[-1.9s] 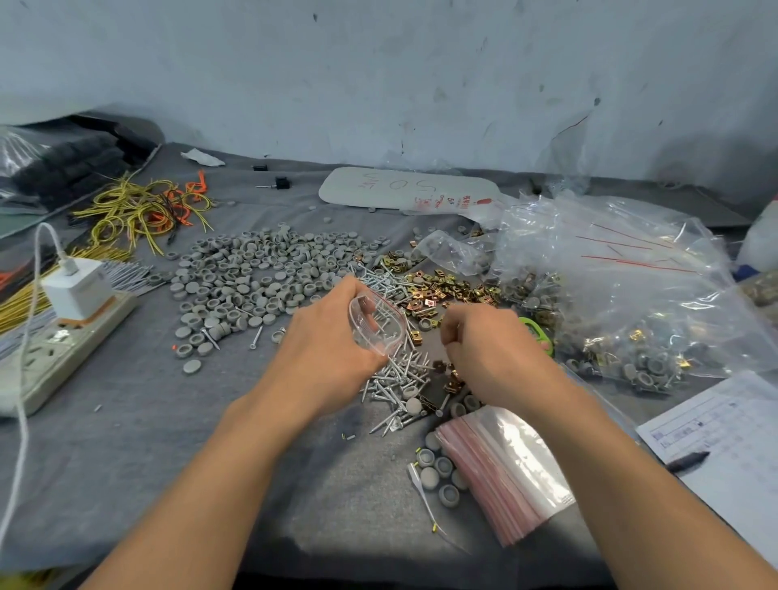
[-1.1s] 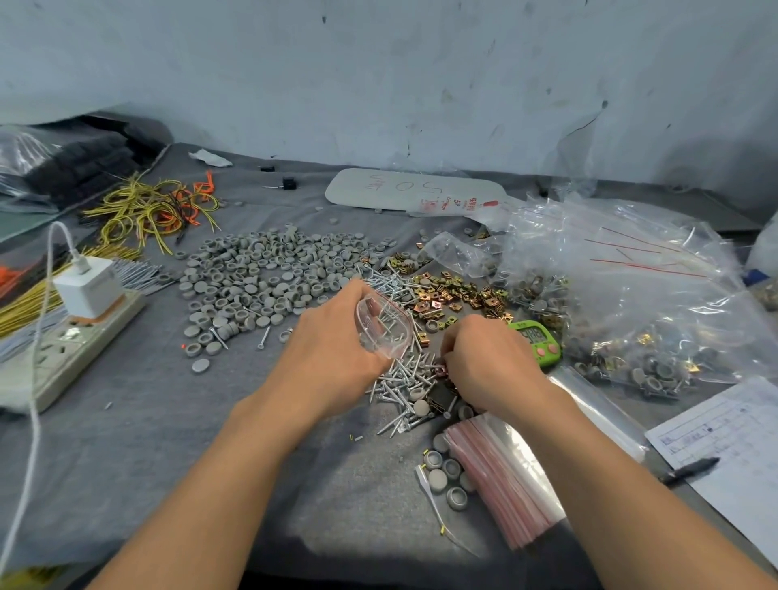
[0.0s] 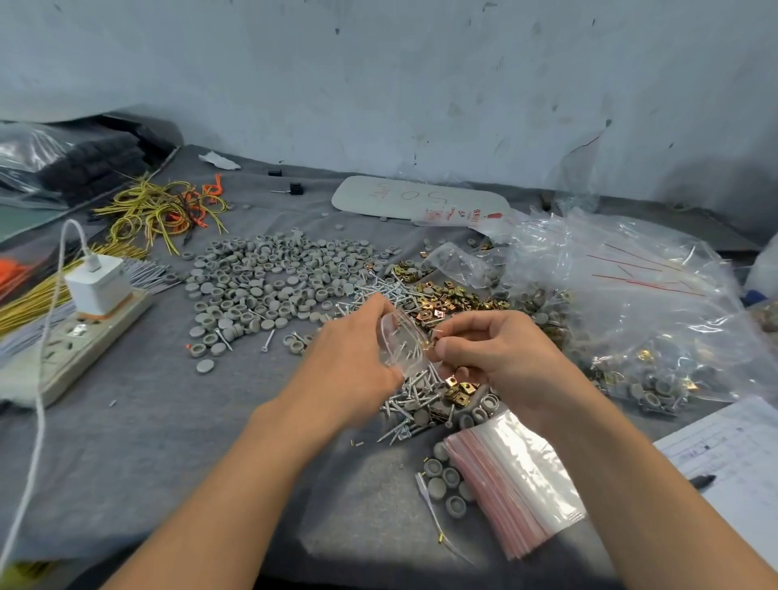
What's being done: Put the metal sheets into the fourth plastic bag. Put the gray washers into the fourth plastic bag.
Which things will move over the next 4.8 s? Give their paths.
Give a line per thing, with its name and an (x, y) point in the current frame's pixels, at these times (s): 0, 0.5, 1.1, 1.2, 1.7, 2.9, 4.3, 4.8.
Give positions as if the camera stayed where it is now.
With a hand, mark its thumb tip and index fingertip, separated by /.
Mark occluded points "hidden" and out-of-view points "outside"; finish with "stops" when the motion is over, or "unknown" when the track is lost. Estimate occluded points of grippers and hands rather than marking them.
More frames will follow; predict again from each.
clear zip bag with hardware: (400, 344) (394, 343) (377, 327) (380, 328) (387, 336) (387, 339) (379, 333) (386, 340)
left hand: (423, 360)/(402, 330) (414, 367)/(404, 333) (398, 346)/(378, 321) (400, 351)/(382, 323) (401, 358)/(390, 328) (406, 360)/(389, 331) (395, 351)/(378, 327) (407, 355)/(383, 329)
right hand: (432, 356)/(432, 347) (397, 316)/(397, 325) (471, 371)/(445, 380) (466, 370)/(449, 381) (455, 380)/(458, 383) (437, 376)/(429, 377) (469, 344)/(465, 340) (440, 325)/(423, 325)

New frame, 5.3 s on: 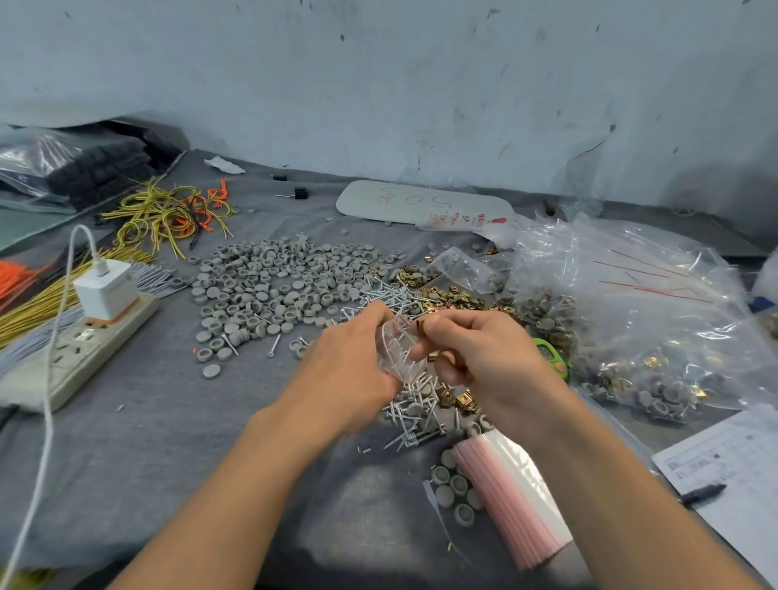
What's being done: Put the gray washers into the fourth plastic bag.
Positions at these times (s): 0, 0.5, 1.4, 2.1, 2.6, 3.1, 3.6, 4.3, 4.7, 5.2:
clear zip bag with hardware: (399, 350) (402, 353) (387, 342) (387, 344) (374, 343) (376, 345) (384, 351) (374, 343) (374, 343) (381, 345)
left hand: (414, 364)/(396, 339) (407, 369)/(399, 340) (397, 359)/(383, 331) (403, 359)/(383, 332) (389, 357)/(370, 333) (385, 355)/(370, 331) (401, 362)/(377, 336) (384, 354)/(368, 329) (389, 356)/(367, 332) (396, 356)/(377, 333)
right hand: (421, 327)/(412, 337) (423, 330)/(410, 345) (465, 341)/(453, 336) (458, 332)/(434, 325) (464, 330)/(450, 325) (471, 340)/(461, 334) (404, 333)/(398, 320) (417, 315)/(395, 310) (455, 365)/(438, 366) (442, 325)/(428, 342)

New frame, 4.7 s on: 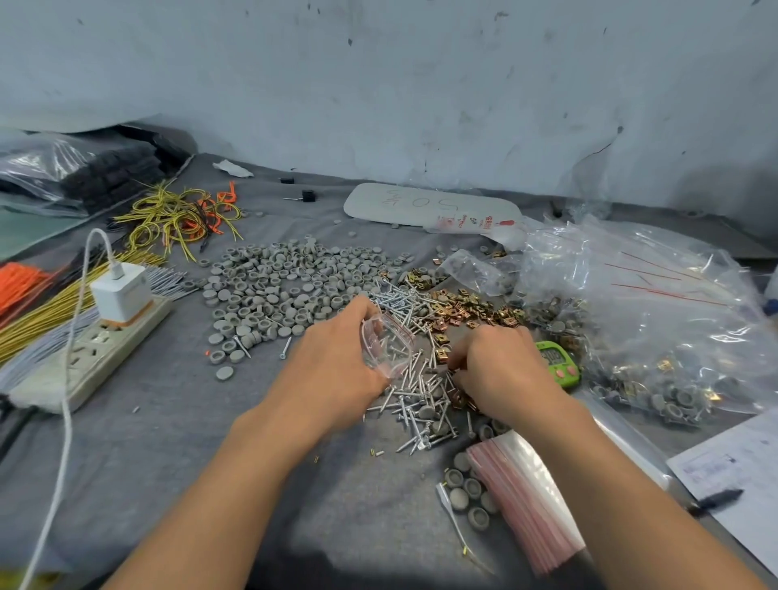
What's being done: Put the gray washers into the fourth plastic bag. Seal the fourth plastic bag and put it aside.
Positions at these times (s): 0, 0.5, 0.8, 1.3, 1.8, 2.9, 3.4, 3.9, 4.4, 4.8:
clear zip bag with hardware: (387, 346) (393, 348) (396, 352) (381, 343) (362, 344) (384, 364) (381, 372) (384, 380) (388, 371) (392, 367)
small brass metal sheet: hidden (444, 338) (419, 331) hidden hidden hidden hidden hidden hidden hidden
left hand: (401, 359)/(379, 335) (408, 358)/(389, 336) (408, 363)/(389, 336) (397, 360)/(379, 327) (395, 360)/(362, 287) (346, 326)/(341, 332) (369, 330)/(366, 328) (386, 334)/(382, 331) (380, 333)/(371, 329) (364, 323)/(360, 326)
right hand: (466, 368)/(448, 369) (453, 328)/(440, 345) (425, 328)/(409, 344) (384, 321)/(375, 323) (393, 325)/(384, 330) (415, 323)/(411, 325) (393, 327)/(389, 326) (385, 331)/(381, 344) (403, 327)/(402, 331) (411, 322)/(415, 333)

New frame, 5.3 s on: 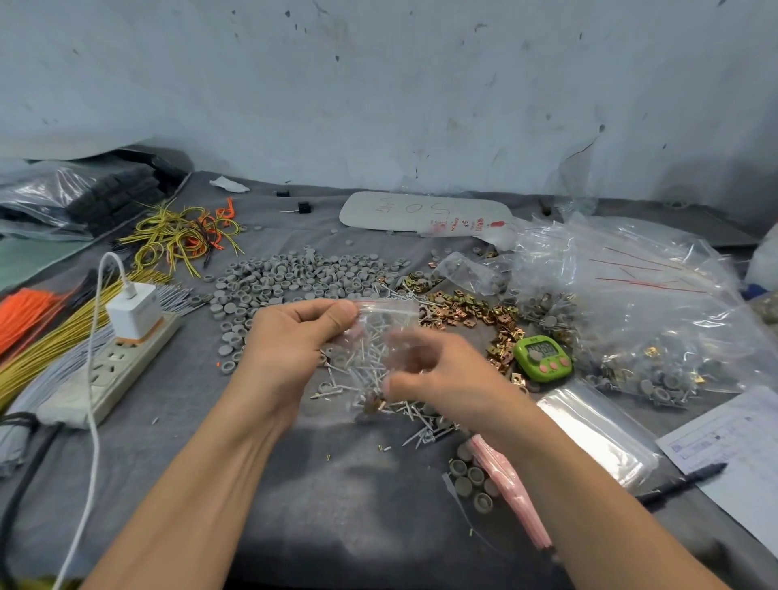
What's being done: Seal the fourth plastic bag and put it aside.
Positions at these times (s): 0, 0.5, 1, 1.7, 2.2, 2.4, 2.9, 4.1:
clear zip bag with hardware: (374, 353) (409, 301) (404, 302) (496, 297) (646, 339) stops
left hand: (358, 309)/(363, 309) (402, 374)/(400, 368) (416, 369)/(420, 353) (505, 363)/(495, 338) (602, 396)/(622, 361) (593, 413)/(607, 385) (578, 513)/(570, 444) (552, 456)/(551, 462)
right hand: (380, 382)/(375, 355) (426, 328)/(421, 333) (422, 363)/(428, 352) (528, 368)/(532, 352) (716, 337)/(714, 323) (649, 400)/(611, 362) (568, 454)/(552, 421) (549, 453)/(527, 411)

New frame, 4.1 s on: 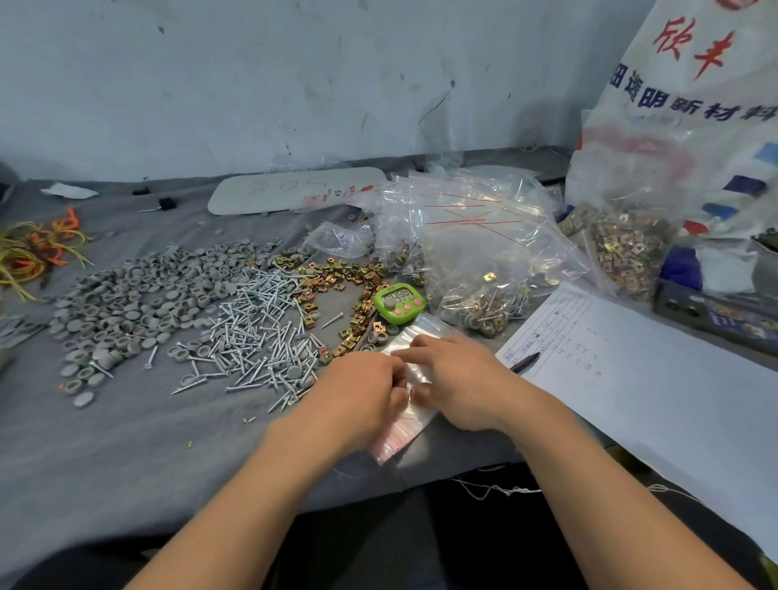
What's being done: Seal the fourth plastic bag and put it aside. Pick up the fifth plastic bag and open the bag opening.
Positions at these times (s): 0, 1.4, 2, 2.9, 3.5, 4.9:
empty clear zip bag: (411, 392) (350, 281) (243, 273) (242, 338) (230, 332) (258, 326)
stack of red-striped zip bags: (408, 408) (388, 399) (371, 364) stops
green digital timer: (399, 303) (399, 303) (389, 297) stops
left hand: (403, 384)/(400, 389) (316, 281)/(329, 282) (193, 265)/(201, 264) (243, 342)/(250, 335) (263, 338)/(243, 354) (238, 333)/(237, 314)
right hand: (402, 383)/(386, 352) (392, 366)/(405, 312) (395, 300)/(389, 300) (262, 334)/(254, 330) (246, 320)/(244, 346) (282, 327)/(303, 336)

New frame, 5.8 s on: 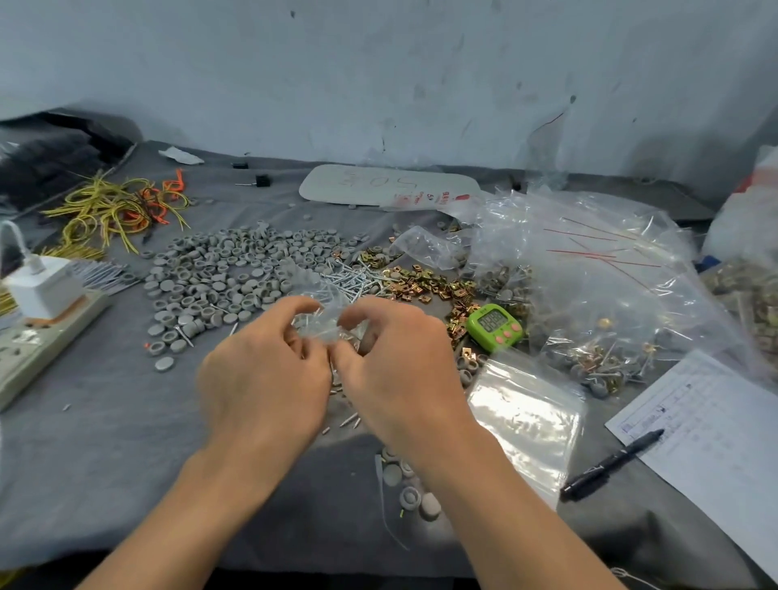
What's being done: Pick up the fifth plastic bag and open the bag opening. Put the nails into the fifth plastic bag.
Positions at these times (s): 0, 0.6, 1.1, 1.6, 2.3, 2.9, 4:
empty clear zip bag: (322, 310) (394, 363) (358, 360) (378, 356) (364, 371) (358, 367) (324, 368)
left hand: (315, 337)/(324, 300) (378, 424)/(416, 306) (357, 392)/(371, 322) (367, 393)/(394, 322) (369, 398)/(387, 330) (361, 394)/(392, 312) (343, 413)/(351, 316)
right hand: (329, 331)/(333, 313) (401, 344)/(389, 355) (359, 343)/(393, 354) (375, 374)/(362, 372) (363, 377)/(359, 386) (356, 365)/(357, 390) (323, 352)/(300, 352)

